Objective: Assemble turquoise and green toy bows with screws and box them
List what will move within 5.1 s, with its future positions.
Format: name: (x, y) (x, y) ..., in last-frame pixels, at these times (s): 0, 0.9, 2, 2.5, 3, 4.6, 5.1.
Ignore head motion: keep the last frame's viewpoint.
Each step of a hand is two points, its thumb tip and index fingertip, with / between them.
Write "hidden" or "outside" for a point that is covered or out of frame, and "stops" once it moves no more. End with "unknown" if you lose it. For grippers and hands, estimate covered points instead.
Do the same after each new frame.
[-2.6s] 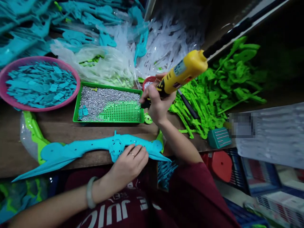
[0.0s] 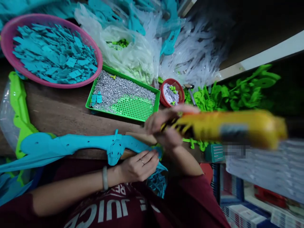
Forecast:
turquoise and green toy bow: (115, 147) (130, 145) (118, 144) (120, 145) (117, 145) (117, 141) (116, 141)
yellow electric screwdriver: hidden (275, 85) (254, 99) (222, 161) hidden hidden (220, 164)

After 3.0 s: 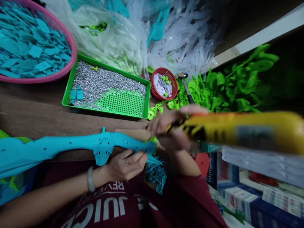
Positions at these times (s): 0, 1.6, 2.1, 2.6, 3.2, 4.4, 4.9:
turquoise and green toy bow: (103, 146) (102, 141) (102, 142) (101, 140) (100, 142) (103, 141) (114, 147)
yellow electric screwdriver: hidden hidden (208, 161) (213, 81) (172, 76) (218, 209) hidden
left hand: (142, 164)/(146, 162) (141, 162)/(148, 157) (141, 162)/(148, 157) (144, 159)/(148, 154) (145, 159)/(150, 153) (146, 161)/(153, 155) (122, 205)/(128, 201)

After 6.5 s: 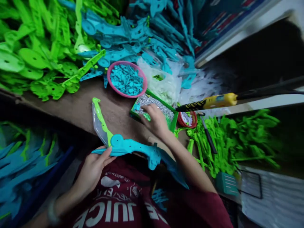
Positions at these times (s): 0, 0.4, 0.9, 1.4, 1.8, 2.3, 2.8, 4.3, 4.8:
turquoise and green toy bow: (153, 155) (156, 153) (156, 153) (157, 154) (157, 155) (162, 156) (161, 155) (159, 153) (161, 153)
yellow electric screwdriver: (209, 103) (209, 103) (209, 103) (209, 103) (209, 103) (192, 99) (181, 105) hidden (204, 109)
left hand: (113, 147)/(116, 147) (115, 145)/(116, 143) (113, 144)/(115, 143) (115, 146)/(116, 143) (115, 145)/(117, 144) (116, 144)/(120, 148) (114, 147)/(115, 151) (119, 144)/(119, 149) (119, 144)/(119, 149)
right hand: (137, 116)/(138, 110) (144, 111)/(147, 96) (145, 111)/(144, 95) (142, 113)/(138, 99) (158, 123)/(158, 117) (179, 103)/(181, 88) (167, 102)/(173, 94) unknown

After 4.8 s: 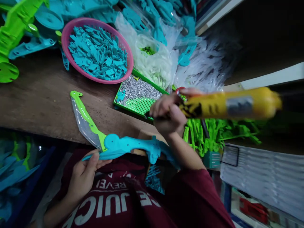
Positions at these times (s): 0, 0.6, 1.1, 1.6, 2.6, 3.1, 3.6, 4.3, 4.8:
turquoise and green toy bow: (153, 149) (153, 150) (151, 151) (151, 150) (153, 151) (141, 152) (146, 151) (152, 151) (134, 164)
yellow electric screwdriver: (214, 106) (175, 93) (196, 163) (184, 127) (171, 91) (174, 108) (181, 138) (178, 94) (198, 97)
left hand: (99, 153)/(104, 153) (98, 154)/(102, 154) (99, 154)/(104, 153) (99, 153)/(104, 153) (99, 153)/(105, 153) (99, 156)/(108, 155) (98, 155)/(106, 154) (96, 154)/(106, 154) (95, 159)/(101, 167)
right hand: (165, 112)/(168, 102) (152, 90)/(158, 87) (146, 159)/(155, 143) unknown

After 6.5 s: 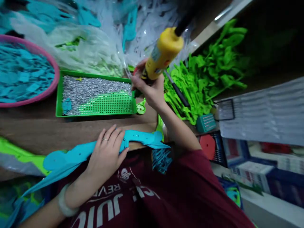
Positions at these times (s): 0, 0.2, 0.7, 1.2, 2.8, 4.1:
yellow electric screwdriver: (157, 62) (157, 69) (166, 60) (153, 60) stops
black-handled hammer: (175, 87) (175, 87) (175, 87) (173, 83) hidden (124, 142)
left hand: (128, 146)/(127, 132) (129, 142)/(129, 131) (128, 142)/(130, 129) (126, 141)/(128, 131) (128, 155)/(136, 147) (126, 163)/(131, 154)
right hand: (129, 77)/(138, 69) (134, 87)/(142, 75) (146, 84)/(142, 71) (170, 88)/(173, 81) unknown

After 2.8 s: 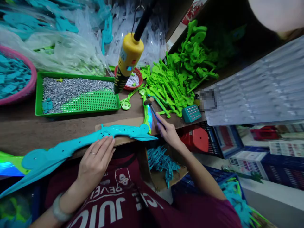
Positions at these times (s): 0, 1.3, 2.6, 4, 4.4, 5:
turquoise and green toy bow: (105, 134) (106, 140) (96, 144) (104, 140) stops
black-handled hammer: hidden (91, 139) (11, 135) stops
left hand: (113, 150)/(118, 140) (111, 158)/(116, 149) (105, 146)/(102, 137) (114, 137)/(112, 125) stops

